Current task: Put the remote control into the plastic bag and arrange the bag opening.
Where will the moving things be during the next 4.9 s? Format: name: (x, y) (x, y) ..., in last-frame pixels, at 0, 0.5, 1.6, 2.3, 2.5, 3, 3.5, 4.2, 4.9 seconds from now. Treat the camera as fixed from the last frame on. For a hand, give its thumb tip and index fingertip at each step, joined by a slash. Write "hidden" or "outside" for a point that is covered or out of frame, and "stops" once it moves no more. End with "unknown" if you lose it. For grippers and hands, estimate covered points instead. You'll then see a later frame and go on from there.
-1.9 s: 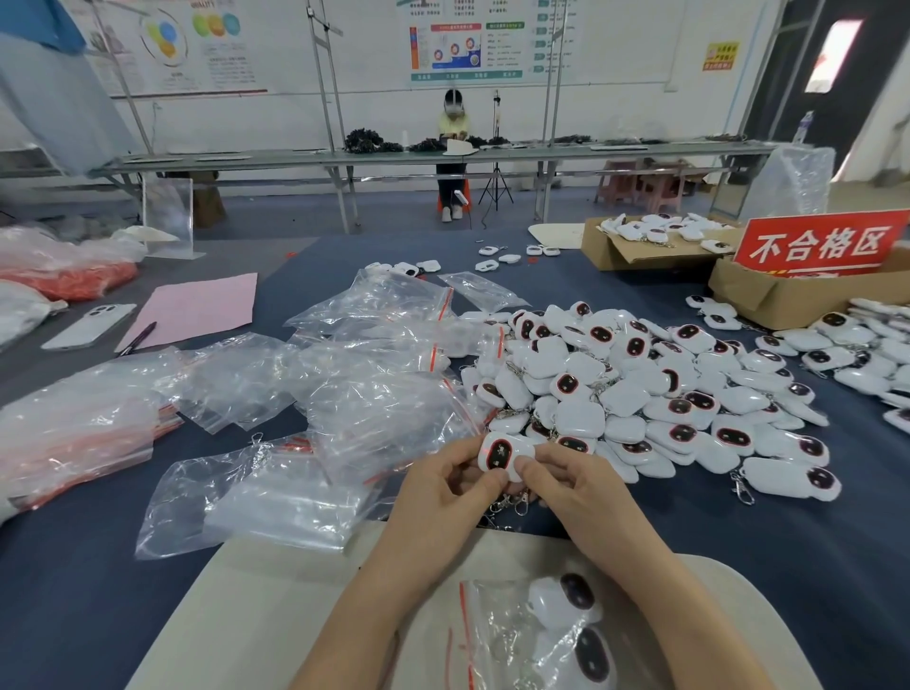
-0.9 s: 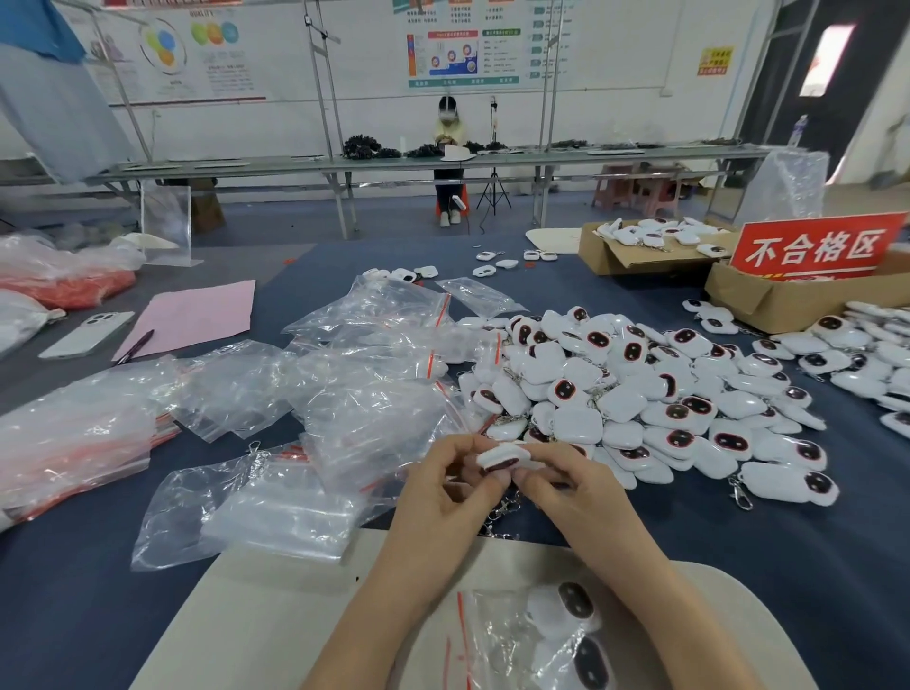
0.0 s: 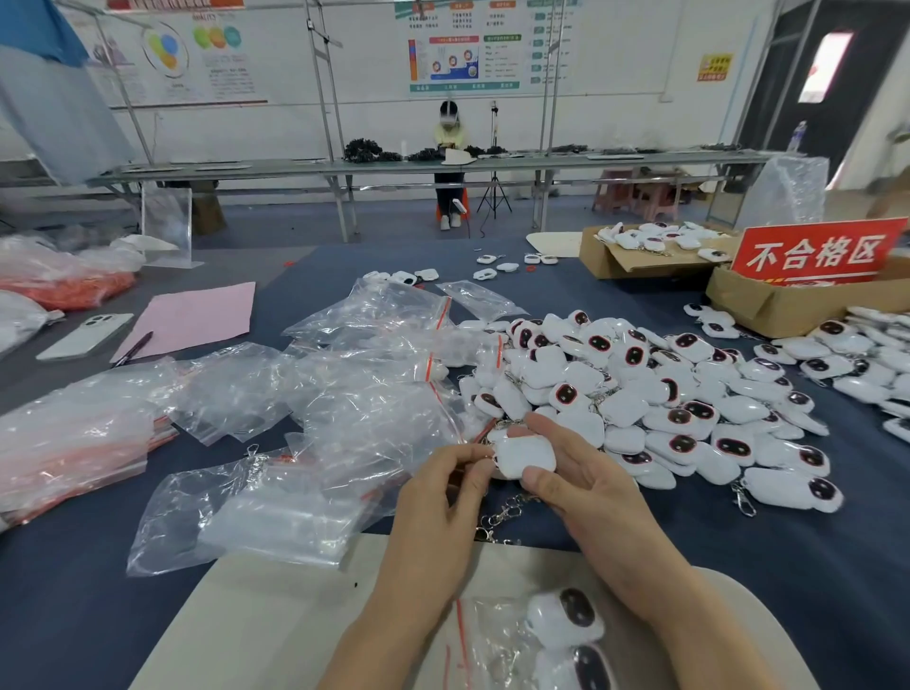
white key fob remote: (525, 455) (521, 456) (533, 459) (509, 469) (497, 496) (421, 576) (442, 681) outside outside
clear zip bag of remotes: (537, 643) (537, 643) (537, 643) (537, 643) (537, 643) outside outside outside outside
left hand: (486, 462)/(496, 456) (480, 465)/(494, 455) (461, 453)/(482, 443) (504, 484)/(503, 436) (506, 515)/(498, 490) (389, 566)/(387, 605) (382, 679)/(404, 684) outside (458, 558)/(491, 541)
right hand: (523, 471)/(522, 415) (523, 476)/(519, 430) (545, 435)/(555, 499) (529, 489)/(504, 455) (529, 478)/(510, 435) (520, 617)/(436, 650) (509, 603)/(485, 658) (514, 609)/(484, 647) (575, 492)/(549, 473)

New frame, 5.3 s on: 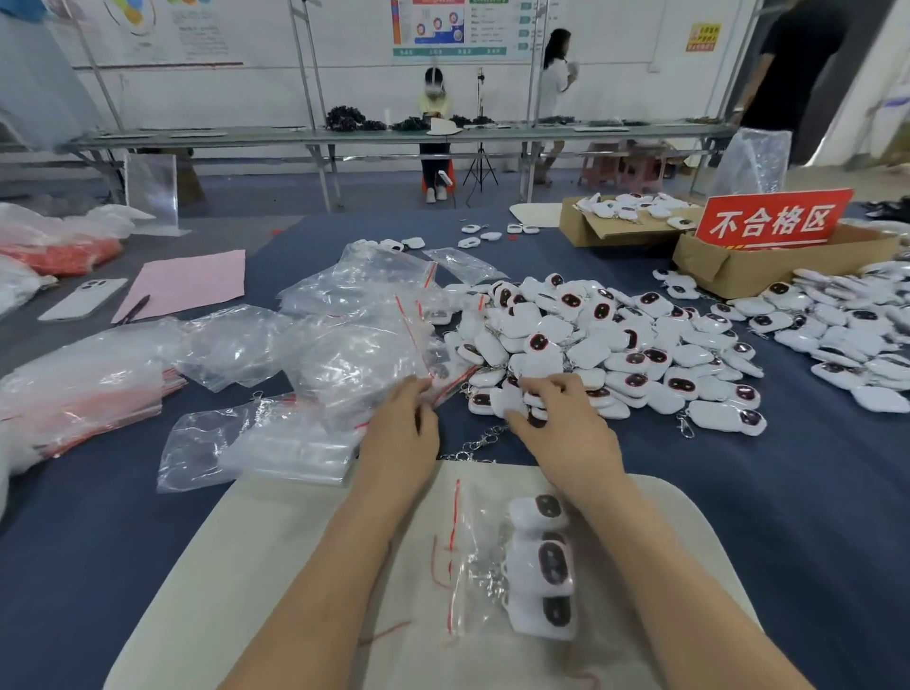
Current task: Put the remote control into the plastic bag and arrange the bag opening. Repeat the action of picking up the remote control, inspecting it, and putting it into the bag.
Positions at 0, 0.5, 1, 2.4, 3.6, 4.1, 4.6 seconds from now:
white key fob remote: (509, 403) (498, 378) (484, 396) (480, 402) (462, 402) stops
left hand: (425, 406)/(436, 389) (455, 394)/(467, 381) (480, 402)/(492, 404) (478, 414)/(495, 392) (477, 408)/(480, 392) (471, 408)/(469, 394) (479, 405)/(478, 377)
right hand: (510, 405)/(521, 381) (514, 383)/(508, 379) (490, 402)/(474, 384) (496, 405)/(484, 384) (479, 415)/(475, 379) (498, 407)/(483, 392) (503, 395)/(490, 383)

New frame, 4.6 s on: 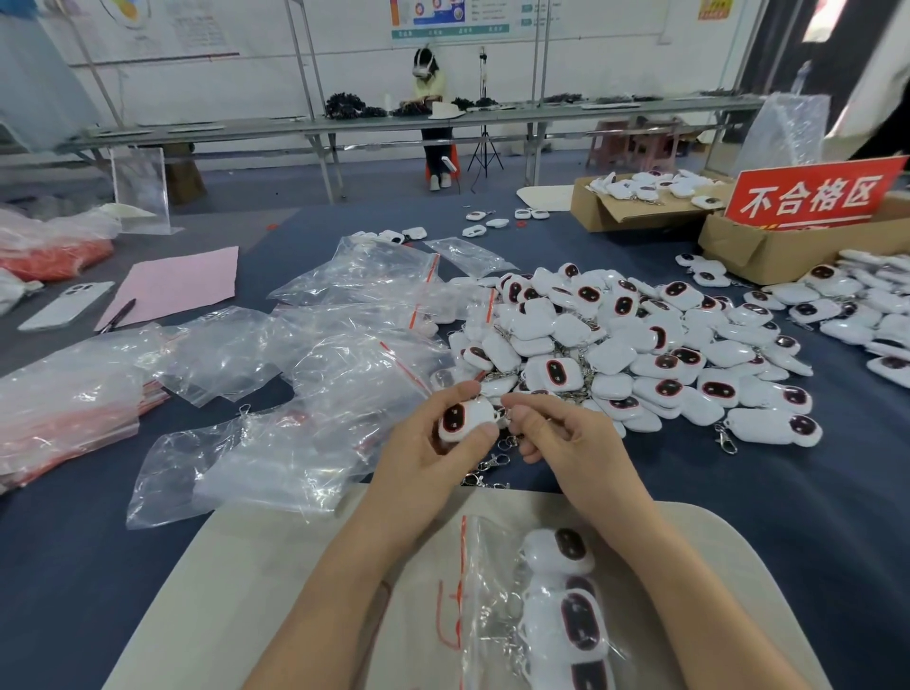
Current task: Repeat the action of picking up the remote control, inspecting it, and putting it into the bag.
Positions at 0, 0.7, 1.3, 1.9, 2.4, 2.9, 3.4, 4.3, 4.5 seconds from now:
white key fob remote: (465, 420) (477, 413) (395, 429) (458, 569) (534, 560) (535, 564) (544, 549) (543, 557) (543, 557)
white key fob remote: hidden hidden hidden hidden hidden hidden (540, 418) (529, 403) (522, 410)
clear zip bag of remotes: (547, 609) (547, 609) (547, 609) (550, 628) (557, 636) (560, 655) (557, 651) (552, 595) (552, 595)
left hand: (489, 423)/(487, 389) (470, 406)/(487, 411) (390, 428)/(408, 418) (447, 574)/(457, 567) (500, 567)/(514, 578) (520, 569)/(510, 583) (468, 535)/(474, 562) (465, 423)/(471, 390) (474, 428)/(476, 389)
right hand: (516, 409)/(502, 397) (530, 399)/(510, 405) (508, 447)/(491, 459) (544, 504)/(519, 500) (544, 504)/(516, 502) (543, 498)/(516, 504) (558, 490)/(531, 493) (519, 411)/(521, 381) (510, 417)/(509, 394)

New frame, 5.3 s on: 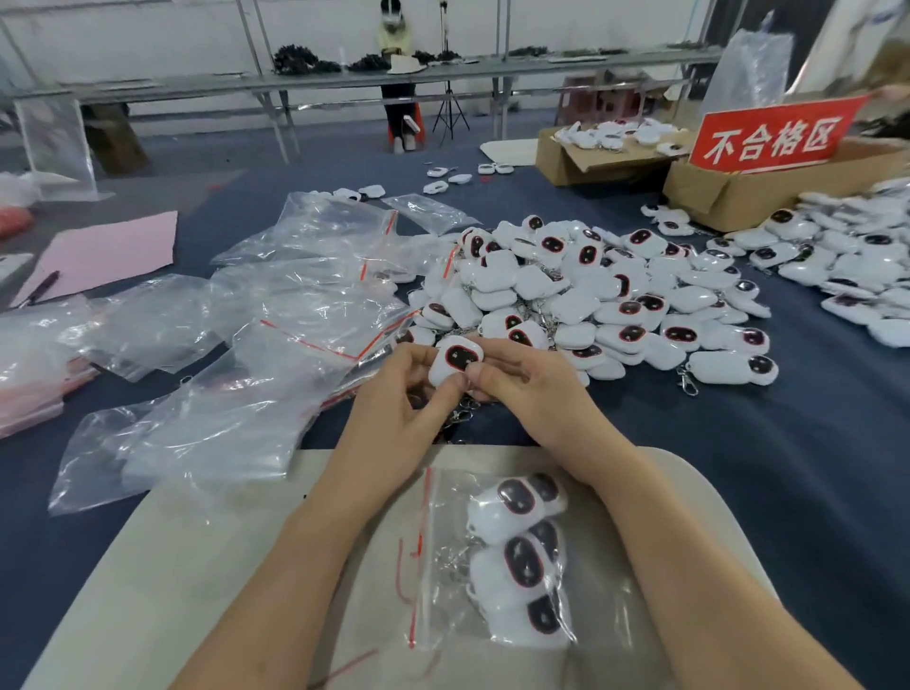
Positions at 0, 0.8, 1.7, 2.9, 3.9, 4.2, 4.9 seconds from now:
white key fob remote: (456, 361) (451, 370) (454, 364) (449, 355) (431, 373) (422, 372) (421, 355)
left hand: (462, 376)/(455, 366) (445, 364)/(440, 390) (449, 363)/(465, 371) (445, 359)/(453, 343) (445, 383)/(441, 367) (438, 383)/(423, 375) (429, 352)/(431, 323)
right hand: (469, 368)/(455, 342) (466, 373)/(446, 355) (467, 367)/(451, 352) (466, 367)/(457, 355) (443, 384)/(440, 334) (470, 362)/(455, 351) (499, 347)/(470, 337)

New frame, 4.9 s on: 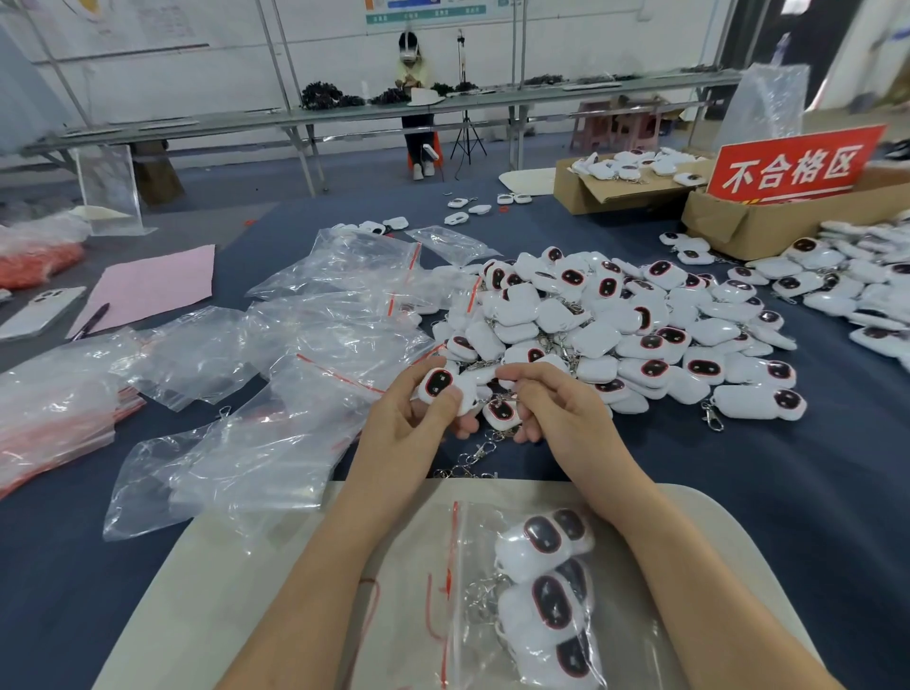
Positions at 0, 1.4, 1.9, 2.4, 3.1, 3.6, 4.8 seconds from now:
white key fob remote: (446, 390) (413, 538) (503, 539) (513, 556) (599, 590) stops
white key fob remote: hidden (552, 378) (552, 378) (552, 378) (552, 378) (549, 374) (575, 372)
left hand: (454, 387)/(456, 359) (396, 526)/(430, 528) (477, 507)/(470, 552) (451, 521)/(461, 534) (414, 489)/(429, 490) (439, 425)/(424, 388) (475, 418)/(461, 396)
right hand: (522, 381)/(494, 373) (519, 506)/(493, 475) (514, 532)/(493, 512) (499, 562)/(476, 532) (608, 426)/(577, 413) (554, 397)/(550, 374) (566, 366)/(562, 345)

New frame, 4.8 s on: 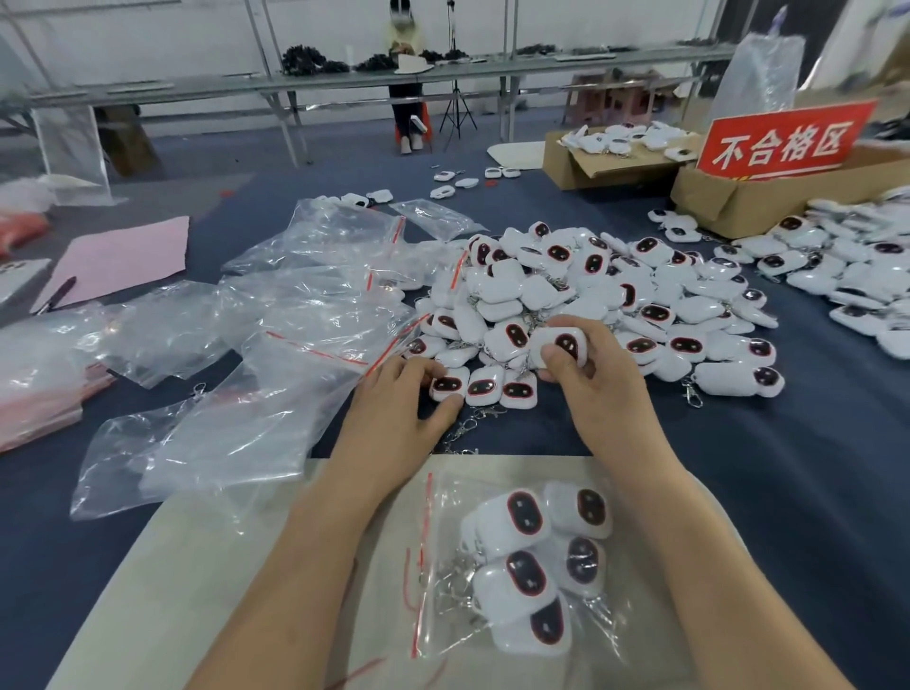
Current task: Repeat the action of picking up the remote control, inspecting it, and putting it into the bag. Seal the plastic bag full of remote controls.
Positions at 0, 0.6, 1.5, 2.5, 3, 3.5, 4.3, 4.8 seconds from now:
white key fob remote: (557, 347) (501, 365) (483, 368) (486, 377) (485, 378) (484, 379) (483, 383) (480, 372)
left hand: (457, 394)/(442, 372) (487, 368)/(492, 357) (479, 371)/(487, 362) (489, 387)/(496, 363) (488, 387)/(497, 362) (479, 390)/(478, 372) (475, 389)/(484, 375) (495, 385)/(488, 357)
right hand: (549, 342)/(545, 320) (501, 363)/(499, 332) (495, 369)/(484, 345) (497, 370)/(486, 353) (496, 371)/(483, 353) (493, 388)/(481, 362) (479, 394)/(475, 358) (499, 373)/(496, 355)

